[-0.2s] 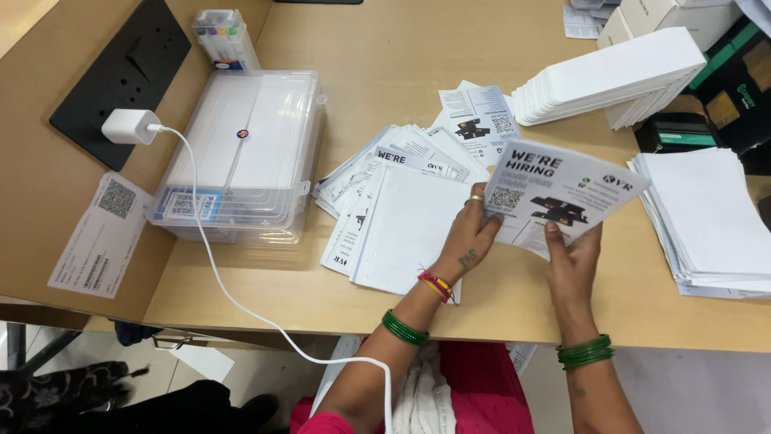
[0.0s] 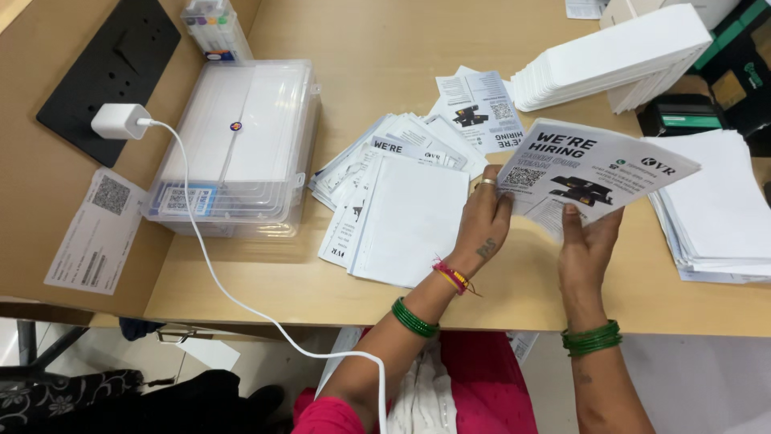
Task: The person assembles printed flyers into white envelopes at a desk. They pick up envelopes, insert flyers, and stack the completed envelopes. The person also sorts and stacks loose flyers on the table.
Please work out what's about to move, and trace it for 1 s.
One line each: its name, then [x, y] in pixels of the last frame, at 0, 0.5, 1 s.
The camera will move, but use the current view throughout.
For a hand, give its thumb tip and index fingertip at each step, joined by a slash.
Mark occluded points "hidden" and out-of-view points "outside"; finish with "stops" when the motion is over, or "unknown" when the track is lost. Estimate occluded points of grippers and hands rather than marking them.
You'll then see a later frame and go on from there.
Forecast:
bundle of "We're Hiring" flyers: [588, 178] [717, 169] [727, 197]
left hand: [505, 201]/[502, 179] [680, 224]/[652, 182] [727, 257]/[691, 229]
right hand: [565, 211]/[612, 183] [735, 211]/outside [758, 223]/outside

